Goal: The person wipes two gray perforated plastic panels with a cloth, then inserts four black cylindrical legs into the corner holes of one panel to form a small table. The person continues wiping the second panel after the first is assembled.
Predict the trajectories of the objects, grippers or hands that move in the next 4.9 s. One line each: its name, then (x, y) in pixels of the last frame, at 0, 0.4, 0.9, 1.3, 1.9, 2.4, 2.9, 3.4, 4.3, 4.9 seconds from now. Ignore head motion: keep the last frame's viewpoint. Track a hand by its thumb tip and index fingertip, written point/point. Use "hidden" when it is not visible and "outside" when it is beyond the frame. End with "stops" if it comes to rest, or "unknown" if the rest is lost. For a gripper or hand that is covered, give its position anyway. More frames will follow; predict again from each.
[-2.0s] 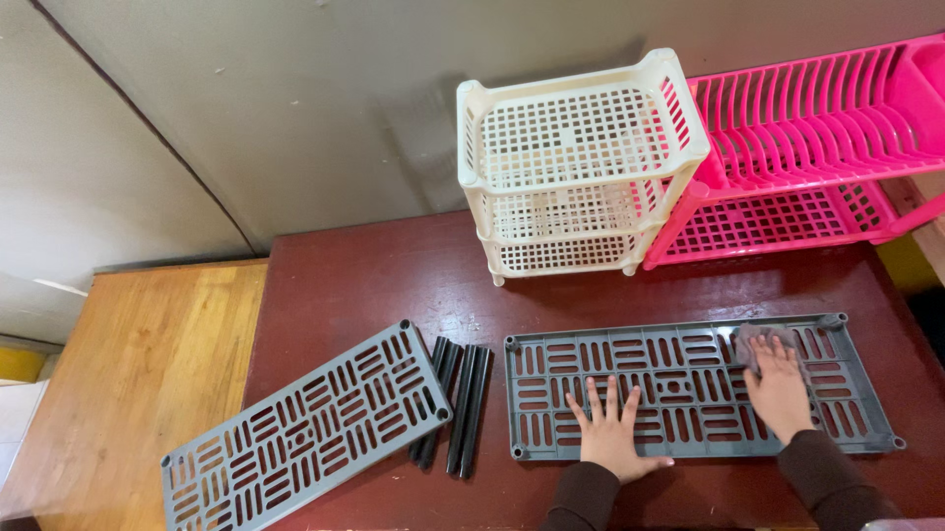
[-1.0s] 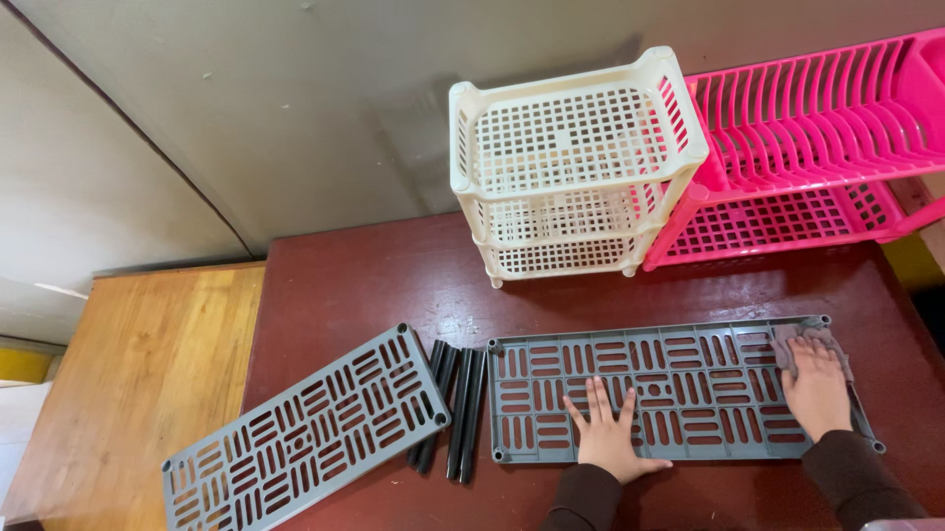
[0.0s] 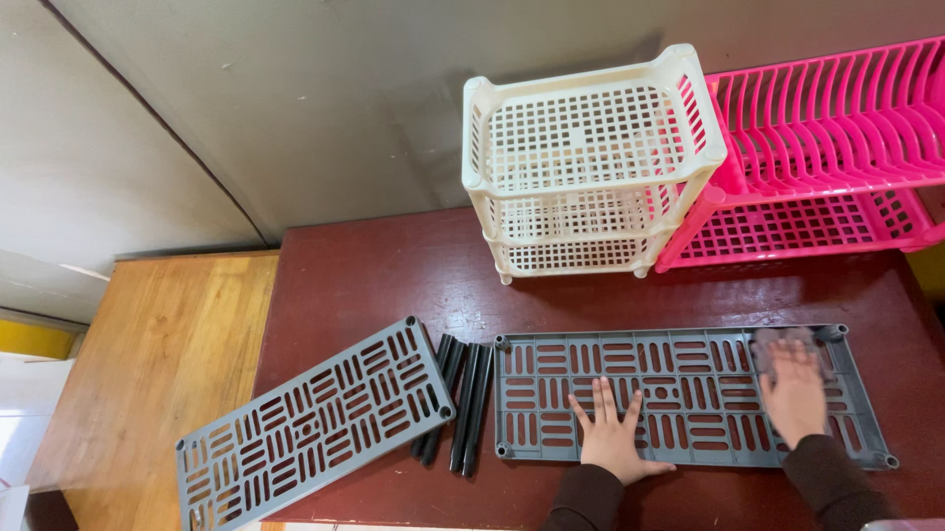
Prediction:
gray cloth: (783, 350) (787, 350) (762, 353) (707, 359) (745, 353) (795, 350) (751, 353) (683, 357) (697, 352) (679, 370)
left hand: (671, 471)/(635, 389) (672, 472)/(635, 391) (674, 473)/(635, 393) (674, 474)/(637, 391) (674, 475)/(636, 392) (672, 474)/(635, 393) (664, 478)/(618, 392) (624, 474)/(598, 386) (613, 473)/(592, 394) (608, 472)/(588, 393)
right hand: (761, 360)/(774, 328) (781, 373)/(781, 341) (769, 381)/(761, 347) (693, 382)/(691, 349) (726, 367)/(735, 336) (774, 363)/(788, 335) (744, 379)/(749, 346) (681, 384)/(681, 349) (686, 371)/(697, 343) (685, 402)/(677, 372)

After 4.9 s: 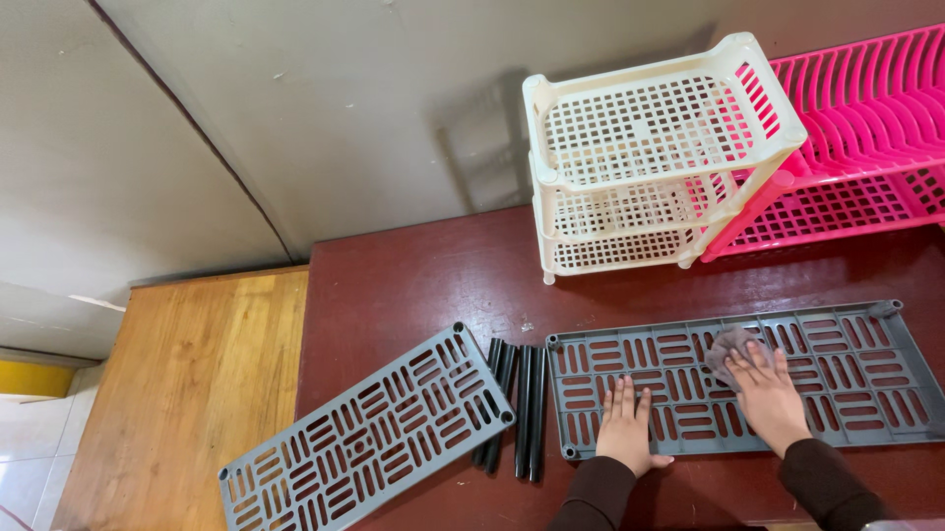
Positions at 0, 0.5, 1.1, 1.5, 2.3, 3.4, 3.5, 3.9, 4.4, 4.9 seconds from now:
gray cloth: (732, 355) (714, 371) (766, 370) (720, 381) (764, 370) (796, 372) (797, 378) (803, 382) (820, 376) (856, 367)
left hand: (671, 463)/(642, 385) (666, 462)/(638, 386) (669, 463)/(640, 386) (682, 462)/(666, 395) (695, 464)/(668, 395) (711, 463)/(692, 399) stops
right hand: (743, 387)/(730, 358) (728, 406)/(714, 376) (762, 401)/(760, 368) (710, 411)/(703, 380) (759, 394)/(755, 360) (791, 402)/(784, 367) (792, 409)/(782, 373) (796, 401)/(790, 365) (808, 395)/(807, 359) (850, 378)/(855, 346)

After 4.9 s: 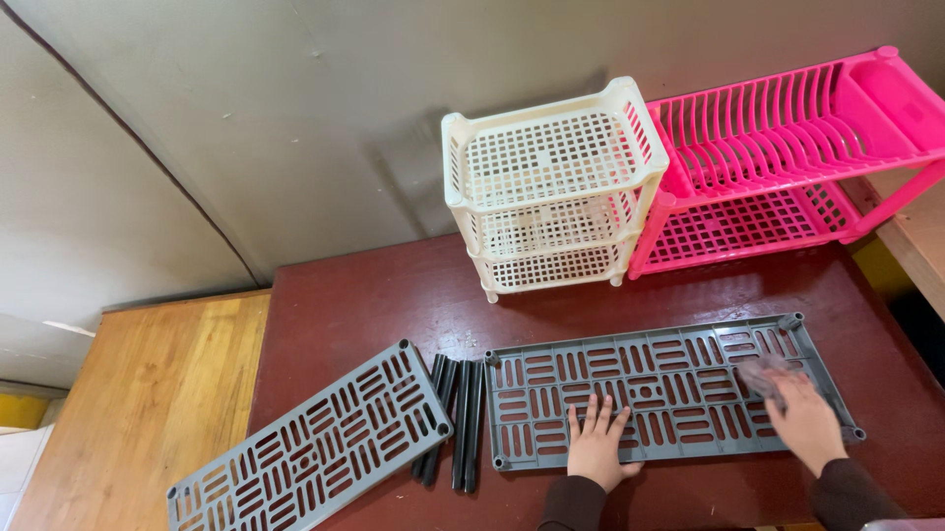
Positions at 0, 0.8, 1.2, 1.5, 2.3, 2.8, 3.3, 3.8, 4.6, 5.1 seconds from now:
gray cloth: (766, 376) (792, 389) (803, 407) (731, 415) (686, 418) (634, 421) (542, 433) (439, 406) (438, 419) (438, 419)
gray perforated plastic panel: (645, 392) (645, 392) (645, 392) (645, 392) (645, 392) (645, 392) (645, 392) (645, 392) (637, 388) (664, 371)
left hand: (641, 468)/(625, 408) (638, 469)/(622, 408) (621, 466)/(603, 404) (616, 465)/(595, 411) (589, 466)/(587, 415) (569, 469)/(567, 436) (526, 440)/(523, 425) (447, 414)/(425, 386) (507, 459)/(508, 457) (518, 415)/(487, 393)
right hand: (760, 386)/(765, 356) (772, 410)/(778, 385) (789, 422)/(793, 394) (726, 435)/(728, 405) (683, 445)/(677, 414) (633, 446)/(631, 419) (566, 456)/(571, 427) (664, 438)/(655, 420) (819, 442)/(818, 423) (882, 380)/(918, 348)

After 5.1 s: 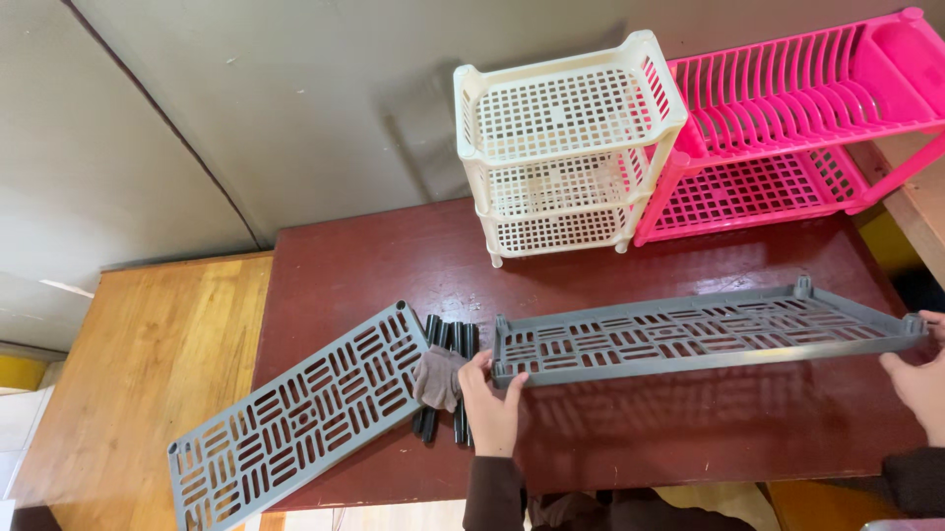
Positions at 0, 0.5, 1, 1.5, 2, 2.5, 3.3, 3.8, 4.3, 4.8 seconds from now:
gray perforated plastic panel: (667, 333) (694, 336) (698, 334) (695, 336) (684, 341) stops
black cylindrical leg: (472, 361) (472, 361) (472, 361) (472, 361) (472, 361) (472, 361) (472, 361) (482, 384) (519, 363) (571, 304)
left hand: (523, 374)/(492, 352) (532, 357)/(490, 340) (542, 373)/(491, 343) (554, 377)/(510, 334) (551, 384)/(509, 342) (551, 386)/(510, 347) (502, 412)/(496, 394) (500, 418)/(498, 393) (530, 399)/(520, 371) (546, 408)/(531, 366)
right hand: (883, 342)/(921, 310) (888, 327)/(892, 320) (828, 346)/(856, 318) (862, 350)/(884, 338) (846, 358)/(885, 333) (843, 359)/(886, 332) (580, 392)/(571, 367) (570, 401)/(561, 385) (564, 369)/(563, 356) (572, 309)/(574, 293)

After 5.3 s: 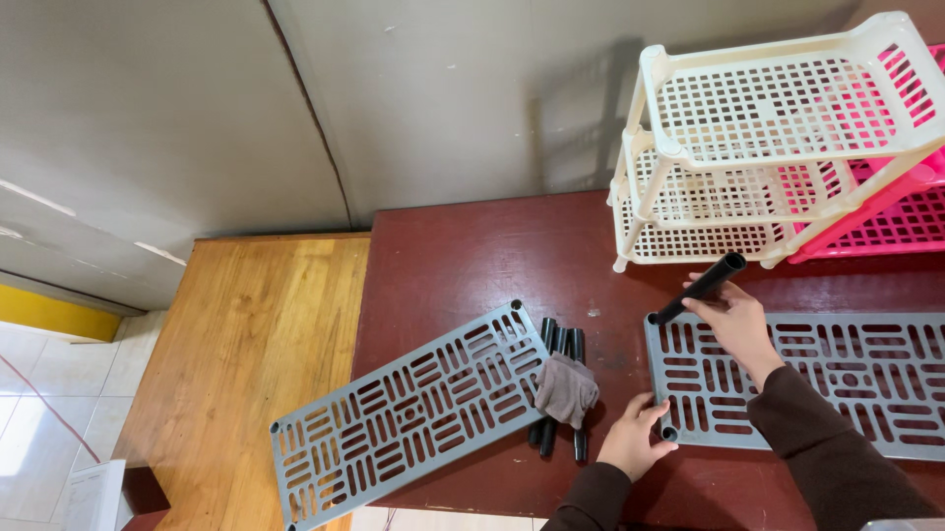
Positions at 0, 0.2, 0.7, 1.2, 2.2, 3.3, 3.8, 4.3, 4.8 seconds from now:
gray cloth: (565, 389) (565, 389) (565, 389) (565, 389) (554, 385) (548, 388) stops
black cylindrical leg: (697, 291) (685, 291) (674, 297) stops
black cylindrical leg: (579, 394) (579, 394) (579, 394) (579, 394) (585, 391) (615, 389) (723, 398) outside outside
left hand: (675, 447)/(666, 401) (675, 448)/(665, 402) (675, 448)/(667, 403) (674, 448)/(666, 402) (592, 414)/(591, 393) (611, 409)/(607, 384) (674, 415)/(678, 387) (794, 452)/(786, 404) (826, 456)/(792, 391)
right hand: (689, 303)/(691, 277) (680, 305)/(682, 278) (665, 313)/(665, 289) (660, 311)/(673, 300) (603, 403)/(591, 381) (615, 386)/(611, 364) (717, 394)/(706, 367) outside outside

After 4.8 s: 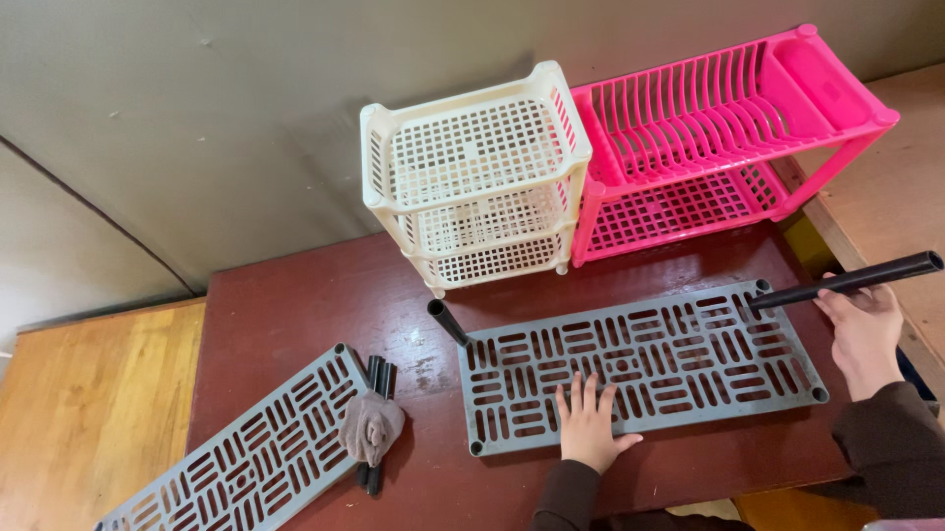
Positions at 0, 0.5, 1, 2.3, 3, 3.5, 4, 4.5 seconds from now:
gray cloth: (371, 428) (371, 428) (371, 428) (371, 428) (373, 422) (357, 414) (341, 405) (320, 397)
black cylindrical leg: (842, 283) (841, 265) (822, 262) (803, 277) hidden hidden hidden hidden
left hand: (640, 438)/(609, 384) (643, 439)/(614, 388) (645, 440)/(615, 388) (521, 404)/(505, 386) (423, 450)/(414, 420) (413, 448)/(407, 414) (398, 436)/(394, 415) (387, 426)/(380, 407)
right hand: (827, 291)/(849, 276) (824, 275)/(842, 253) (804, 276)/(820, 265) (669, 327)/(675, 320) (484, 407)/(486, 398) (443, 437)/(440, 421) (424, 460)/(412, 446) (428, 450)/(419, 445)

